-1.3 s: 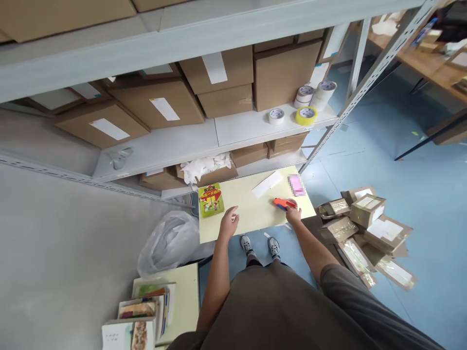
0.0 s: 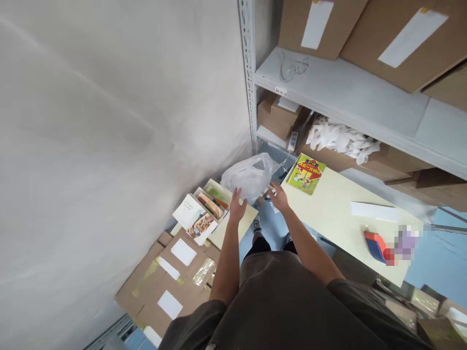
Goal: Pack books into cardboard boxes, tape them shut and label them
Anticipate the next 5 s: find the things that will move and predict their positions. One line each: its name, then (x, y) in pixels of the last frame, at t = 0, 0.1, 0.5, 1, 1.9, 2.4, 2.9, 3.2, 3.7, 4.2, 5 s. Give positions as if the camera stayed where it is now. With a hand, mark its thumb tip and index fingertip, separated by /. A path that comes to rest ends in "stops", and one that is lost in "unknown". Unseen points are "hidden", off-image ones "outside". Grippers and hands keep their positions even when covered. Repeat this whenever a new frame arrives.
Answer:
white foam wrapping sheet: hidden hidden hidden hidden (243, 181) (245, 182) (249, 177) (252, 166) (259, 167) (266, 171) (341, 226)
left hand: (246, 199)/(242, 189) (243, 189)/(240, 180) (235, 168)/(235, 160) (228, 168)/(231, 159) (240, 179)/(238, 171) (237, 181)/(239, 177) (221, 180)/(224, 177) (220, 180)/(220, 175) (234, 174)/(231, 168) (280, 184)/(282, 180) (311, 214)/(307, 207)
right hand: (270, 192)/(270, 182) (264, 186)/(264, 176) (252, 176)/(250, 170) (241, 178)/(238, 177) (248, 180)/(246, 176) (250, 177)/(253, 176) unknown

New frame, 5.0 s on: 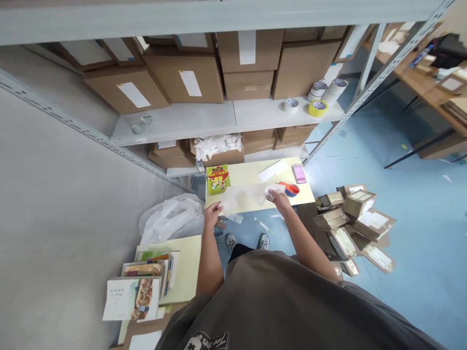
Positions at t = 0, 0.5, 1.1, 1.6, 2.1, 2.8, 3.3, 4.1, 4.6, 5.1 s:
left hand: (225, 205)/(223, 203) (216, 196)/(215, 198) (217, 195)/(215, 192) (215, 189)/(215, 185) (237, 205)/(236, 196) (236, 205)/(236, 197) (240, 204)/(239, 195) (226, 207)/(222, 197) (208, 189)/(210, 192) unknown
right hand: (270, 190)/(270, 189) (270, 186)/(269, 190) (263, 194)/(267, 200) unknown

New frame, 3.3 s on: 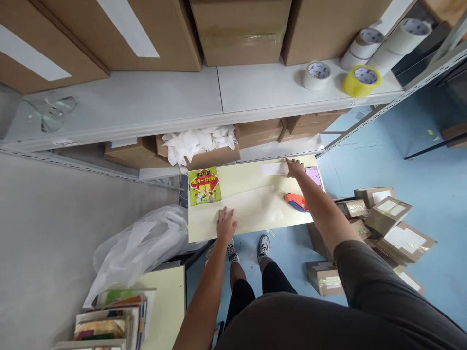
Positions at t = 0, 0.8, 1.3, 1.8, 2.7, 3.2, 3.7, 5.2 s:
green and red book: (204, 187) (204, 187) (206, 188) (208, 196) (211, 211) (212, 209) (215, 207) (241, 207)
white foam wrapping sheet: (237, 211) (238, 214) (240, 210) (240, 210) (246, 210) (245, 209) (243, 210) (250, 206)
left hand: (235, 222)/(233, 209) (217, 229)/(210, 214) (192, 202)/(195, 204) unknown
right hand: (281, 173)/(285, 160) (255, 221)/(257, 206) (227, 218)/(231, 202) (221, 213)/(225, 199) (223, 218)/(229, 208) (224, 234)/(220, 214) (215, 216)/(217, 210) (251, 210)/(253, 203)

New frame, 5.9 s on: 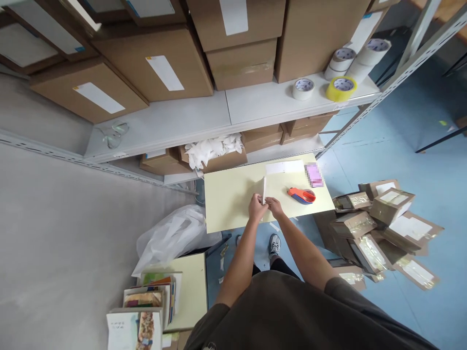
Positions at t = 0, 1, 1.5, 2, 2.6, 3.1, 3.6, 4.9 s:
green and red book: (264, 190) (236, 195) (215, 188) (222, 189) stops
white foam wrapping sheet: (264, 191) (236, 195) (214, 188) (221, 189) stops
left hand: (265, 205)/(261, 198) (224, 201)/(223, 196) (203, 192)/(202, 187) unknown
right hand: (267, 198)/(266, 198) (246, 194)/(245, 192) (223, 185)/(224, 183) (224, 194)/(226, 182) (213, 242)/(208, 224) outside outside outside

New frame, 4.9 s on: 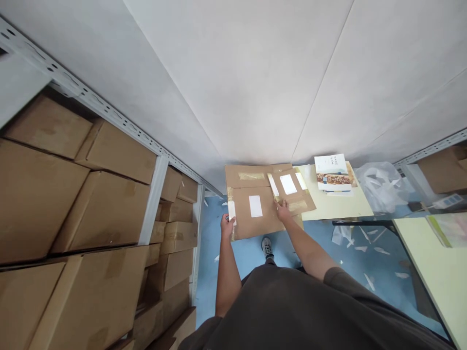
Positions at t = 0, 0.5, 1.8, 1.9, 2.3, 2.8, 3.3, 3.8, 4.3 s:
large flattened cardboard box: (254, 201) (249, 201) (219, 204) (214, 202) (222, 195) (295, 185) (465, 207) outside outside
small flattened cardboard box: (291, 191) (287, 187) (275, 190) (276, 191) (280, 186) (280, 186) (280, 186) (280, 186) hidden
left hand: (236, 214)/(232, 214) (230, 217)/(225, 216) (196, 229)/(190, 223) (187, 233)/(182, 228) (194, 230)/(185, 212) (249, 216)/(241, 190) (365, 201)/(363, 178) (435, 203)/(441, 194) (437, 213)/(443, 208)
right hand: (277, 213)/(275, 199) (274, 206)/(279, 194) (265, 204)/(267, 193) (257, 205)/(257, 193) (265, 197)/(261, 182) (340, 199)/(331, 180) outside outside outside

